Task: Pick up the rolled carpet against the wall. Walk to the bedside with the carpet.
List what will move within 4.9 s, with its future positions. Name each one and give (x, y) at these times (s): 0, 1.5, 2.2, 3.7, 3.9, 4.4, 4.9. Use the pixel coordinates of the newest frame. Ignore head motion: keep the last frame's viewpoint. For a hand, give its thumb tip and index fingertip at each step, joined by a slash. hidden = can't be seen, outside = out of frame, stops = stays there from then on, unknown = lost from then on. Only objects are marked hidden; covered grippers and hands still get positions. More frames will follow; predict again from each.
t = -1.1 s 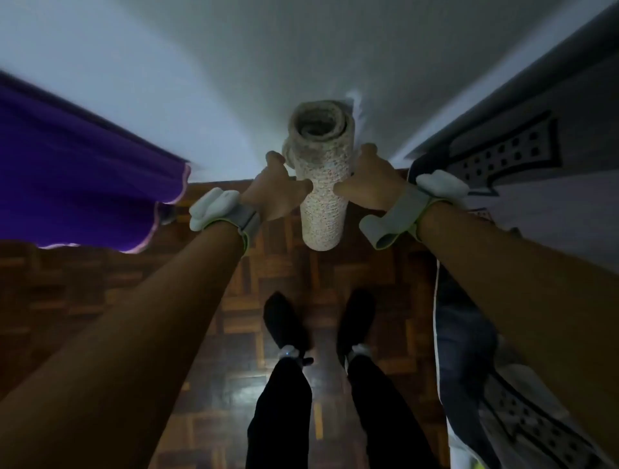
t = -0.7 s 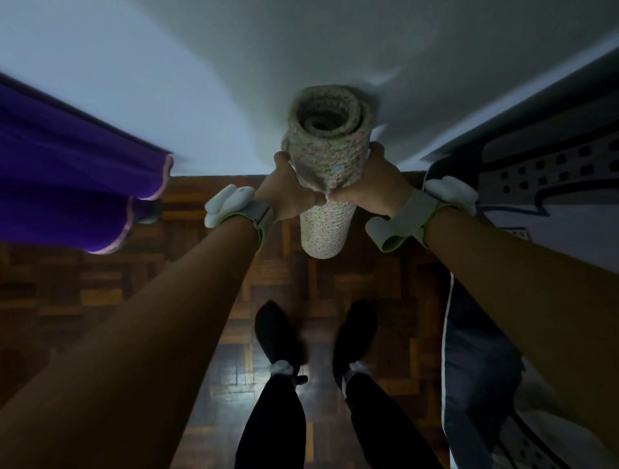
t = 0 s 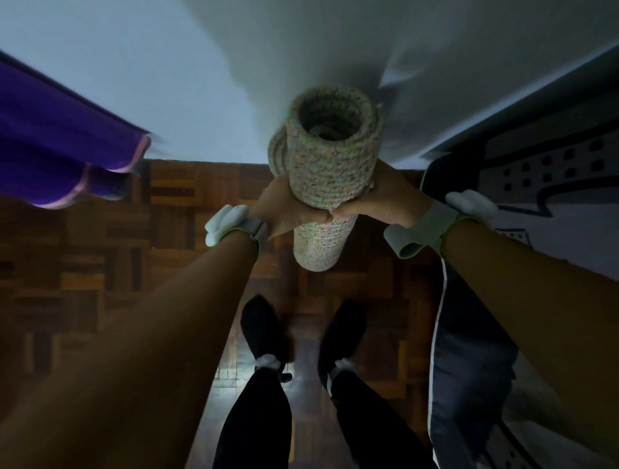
braided oval carpet: (327, 191) hidden hidden hidden hidden outside outside

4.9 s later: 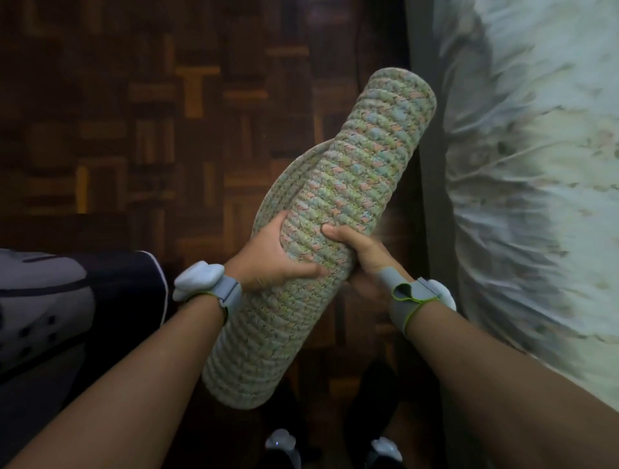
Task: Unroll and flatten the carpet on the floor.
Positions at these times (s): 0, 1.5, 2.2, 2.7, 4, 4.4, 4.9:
braided oval carpet: (319, 242) (326, 206) (328, 222) (328, 234) (331, 283) (335, 299) (338, 306)
left hand: (328, 276)/(309, 217) (281, 231)/(287, 201) (280, 266)/(285, 235) (290, 291)/(288, 266) (301, 380)/(296, 352) (307, 397)/(301, 371) (308, 429)/(308, 406)
right hand: (322, 235)/(323, 222) (354, 227)/(355, 197) (366, 265)/(363, 237) (371, 294)/(367, 260) (389, 369)/(389, 336) (396, 386)/(392, 351) (388, 429)/(383, 397)

